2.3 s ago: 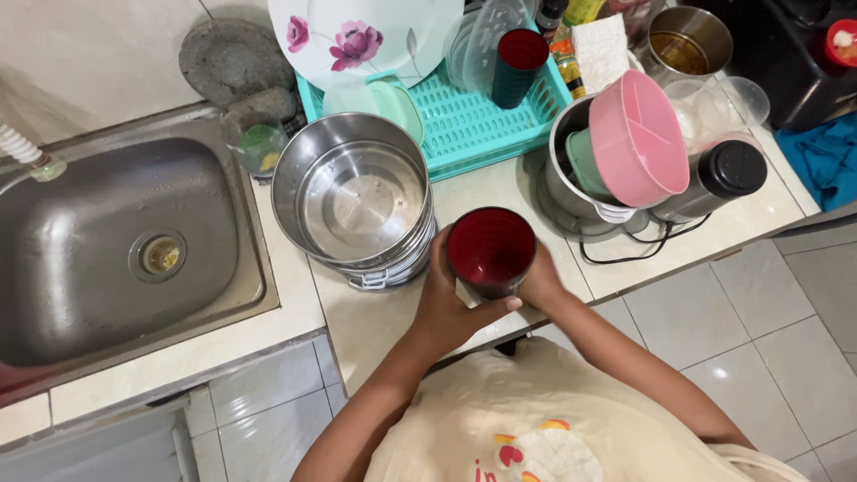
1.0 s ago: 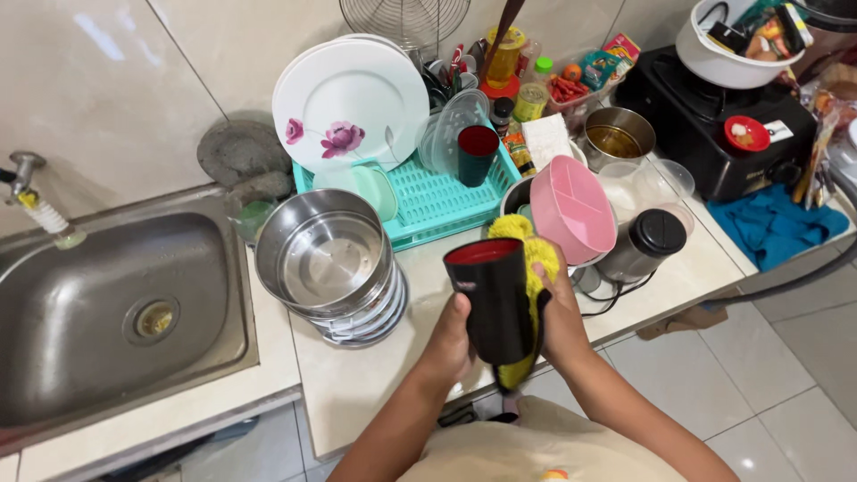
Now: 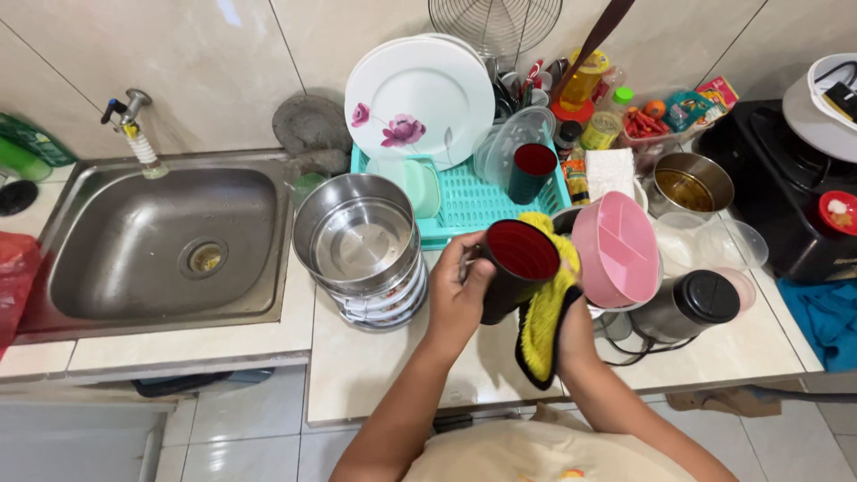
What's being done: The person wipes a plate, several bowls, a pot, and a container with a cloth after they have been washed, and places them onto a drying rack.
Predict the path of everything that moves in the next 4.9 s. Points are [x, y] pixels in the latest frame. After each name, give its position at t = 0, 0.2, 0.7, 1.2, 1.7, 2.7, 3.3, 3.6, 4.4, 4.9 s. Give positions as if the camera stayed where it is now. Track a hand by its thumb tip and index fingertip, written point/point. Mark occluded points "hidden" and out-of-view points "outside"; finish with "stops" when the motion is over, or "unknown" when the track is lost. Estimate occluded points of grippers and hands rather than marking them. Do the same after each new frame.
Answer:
black cup with red interior: [516, 268] [520, 286] [500, 285] [501, 301] [503, 321] [495, 294] [490, 295] [484, 283] [532, 147] [530, 151]
yellow and black cloth: [546, 301] [555, 259] [542, 302] [544, 287] [527, 338] [556, 313] [512, 311] [490, 311] stops
left hand: [497, 281]/[482, 237] [541, 319]/[505, 245] [522, 323]/[501, 245] [523, 345]/[506, 260] [508, 361]/[514, 278] [499, 327]/[499, 268] [507, 331]/[460, 263] [503, 304]/[474, 241] [481, 273]/[467, 240] [379, 281]/[353, 247]
right hand: [572, 271]/[541, 256] [577, 260]/[551, 243] [537, 315]/[535, 269] [560, 318]/[558, 262] [536, 349]/[535, 334] [568, 295]/[553, 286] [515, 322]/[501, 295] [517, 321]/[510, 279] [550, 159]/[549, 149] [500, 245]/[475, 194]

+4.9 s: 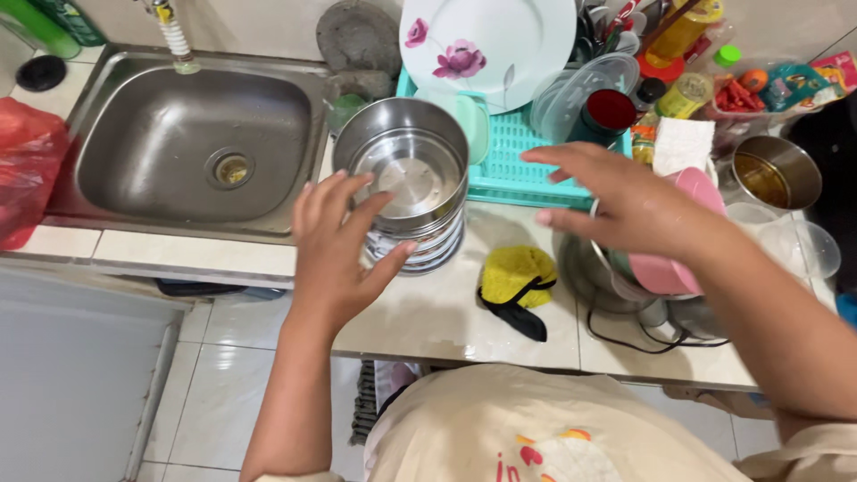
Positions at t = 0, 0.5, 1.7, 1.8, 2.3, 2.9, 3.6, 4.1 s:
yellow and black cloth: [517, 285] [517, 285] [502, 263] [500, 241] [546, 208] [642, 269] [644, 276] [658, 276]
stainless steel pot: [402, 163] [362, 132] [211, 127] [218, 131] [472, 286] [555, 339] [529, 309] [552, 202]
left hand: [406, 241]/[384, 199] [353, 194]/[348, 181] [180, 146]/[211, 147] [187, 176]/[227, 165] [452, 344]/[439, 344] [520, 377]/[486, 379] [485, 304]/[510, 308] [443, 191]/[490, 168]
right hand: [548, 224]/[531, 160] [466, 232]/[475, 181] [507, 257]/[531, 241] [508, 242]/[534, 218] [562, 207]/[585, 149] [641, 261]/[654, 218] [642, 293]/[667, 227] [642, 299]/[677, 262]

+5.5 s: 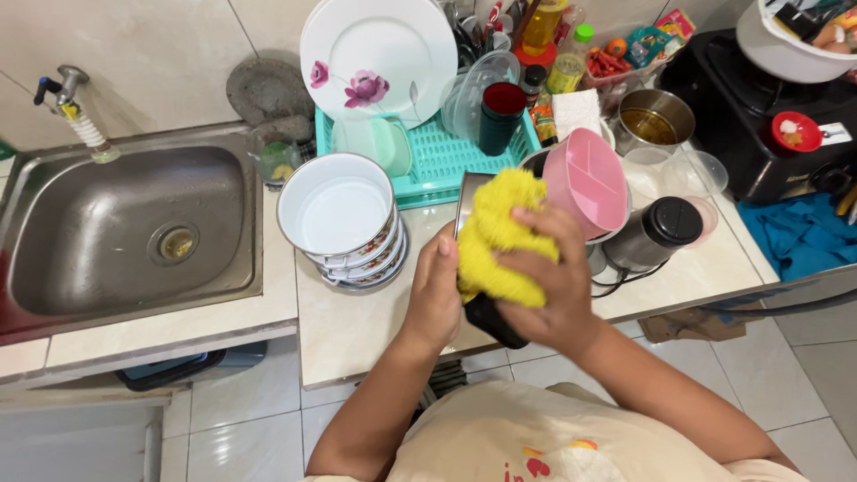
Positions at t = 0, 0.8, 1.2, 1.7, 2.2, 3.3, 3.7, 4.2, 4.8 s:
yellow and black cloth: [505, 248] [531, 244] [595, 267] [603, 258] [475, 317] [467, 279] [484, 210] [470, 249] [494, 207]
stainless steel pot: [477, 214] [457, 231] [493, 256] [520, 238] [486, 233] [507, 239] [491, 244] [480, 223] [489, 259]
left hand: [442, 240]/[492, 223] [383, 238]/[413, 217] [398, 233]/[444, 223] [427, 248]/[431, 217] [444, 261]/[417, 206] [449, 281]/[436, 200] [459, 279]/[433, 200] [447, 262]/[435, 185] [446, 249]/[447, 183]
right hand: [495, 288]/[498, 261] [521, 285]/[533, 253] [544, 242]/[529, 197] [599, 270]/[612, 205] [483, 331]/[459, 286] [471, 286]/[446, 238] [501, 221]/[484, 191] [481, 295]/[454, 275] [486, 243]/[480, 238]

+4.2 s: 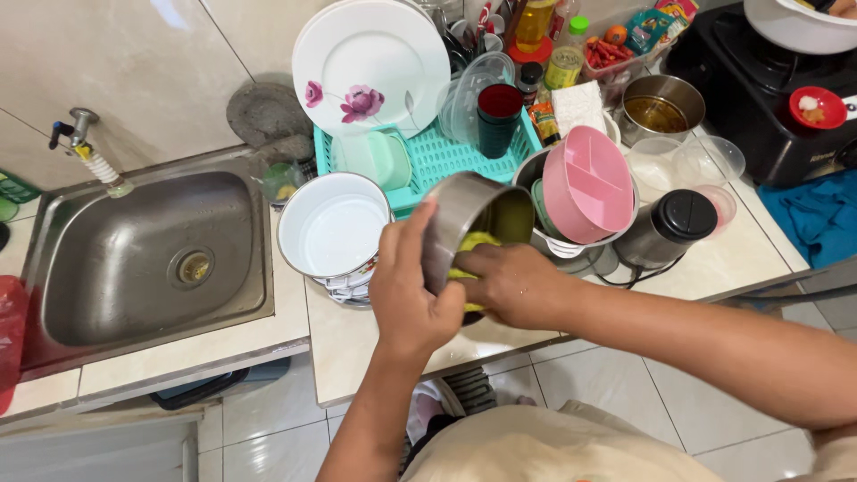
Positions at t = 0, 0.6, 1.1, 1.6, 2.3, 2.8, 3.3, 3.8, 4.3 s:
yellow and black cloth: [473, 261] [494, 218] [480, 273] [464, 285] [469, 294] stops
stainless steel pot: [475, 238] [487, 274] [465, 229] [425, 156] [435, 169] [444, 128] [454, 135] [454, 140] [450, 144]
left hand: [445, 279]/[428, 203] [444, 265]/[442, 199] [440, 282]/[421, 205] [405, 224]/[390, 146] [415, 195]/[449, 184] [399, 144]/[408, 74] [406, 141]/[414, 111] [402, 143]/[409, 112] [371, 146]/[376, 113]
right hand: [486, 308]/[456, 288] [485, 257]/[477, 252] [482, 281]/[474, 255] [464, 290]/[466, 254] [466, 217]/[436, 116] [456, 143]/[451, 94] [455, 166]/[457, 117] [452, 175]/[451, 134] [445, 159]/[448, 145]

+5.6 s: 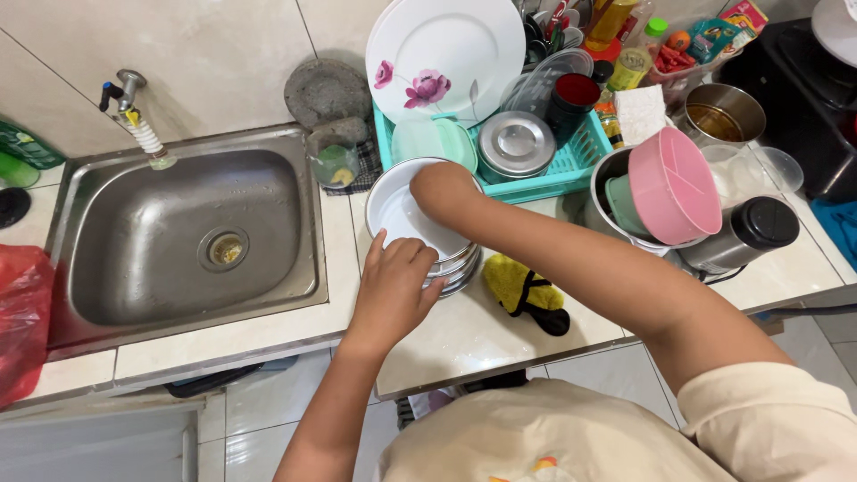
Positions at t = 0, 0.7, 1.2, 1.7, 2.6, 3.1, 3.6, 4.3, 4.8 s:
yellow and black cloth: [525, 291] [525, 291] [512, 272] [533, 226] [607, 232] [588, 275] [565, 275] [542, 275] [530, 276]
clear round plastic lid: [415, 218] [434, 233] [461, 210] [508, 258] [575, 253] [554, 252] [571, 231] [531, 273] [556, 186]
left hand: [441, 283]/[433, 261] [406, 239]/[372, 201] [442, 229]/[451, 199] [519, 297]/[509, 225] [558, 275]/[539, 237] [552, 266]/[530, 215] [524, 271]/[532, 209] [530, 281]/[530, 250] [504, 262]/[491, 221]
right hand: [431, 196]/[430, 196] [457, 198]/[447, 191] [499, 293]/[513, 250] [529, 259]/[552, 214] [680, 201]/[631, 192] [597, 312]/[611, 248] [569, 308]/[581, 261] [551, 272]/[564, 229] [601, 179]/[596, 173]

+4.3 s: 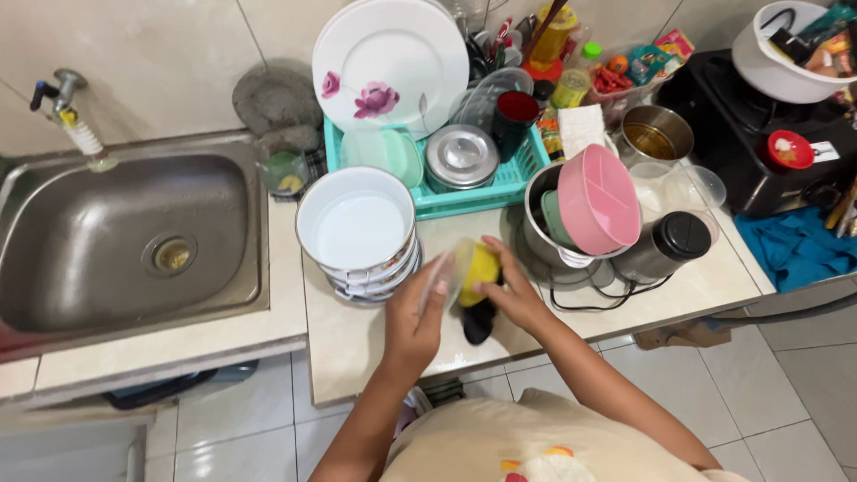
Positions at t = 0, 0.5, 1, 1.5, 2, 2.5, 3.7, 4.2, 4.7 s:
yellow and black cloth: [477, 281] [464, 283] [464, 283] [464, 283] [464, 283] [464, 283] [455, 276] [500, 204] [472, 175]
clear round plastic lid: [446, 277] [478, 194] [483, 91] [481, 94] [477, 102] stops
white floral enamel bowl: [355, 221] [355, 221] [355, 221] [355, 221] [355, 221] [368, 213] [261, 158] [390, 177] [408, 239]
left hand: [442, 284]/[446, 255] [409, 265]/[398, 226] [397, 233]/[390, 213] [410, 226]/[398, 204] [398, 272]/[379, 237] [383, 257]/[375, 247] [197, 177]/[218, 161] [369, 212]/[383, 205] [408, 281]/[412, 277]
right hand: [479, 278]/[493, 237] [516, 189]/[513, 184] [518, 66]/[507, 61] [503, 74]/[493, 65] [456, 206]/[441, 174] [450, 250]/[445, 237] [452, 295]/[457, 260] [492, 230]/[523, 174] [474, 181]/[479, 137]

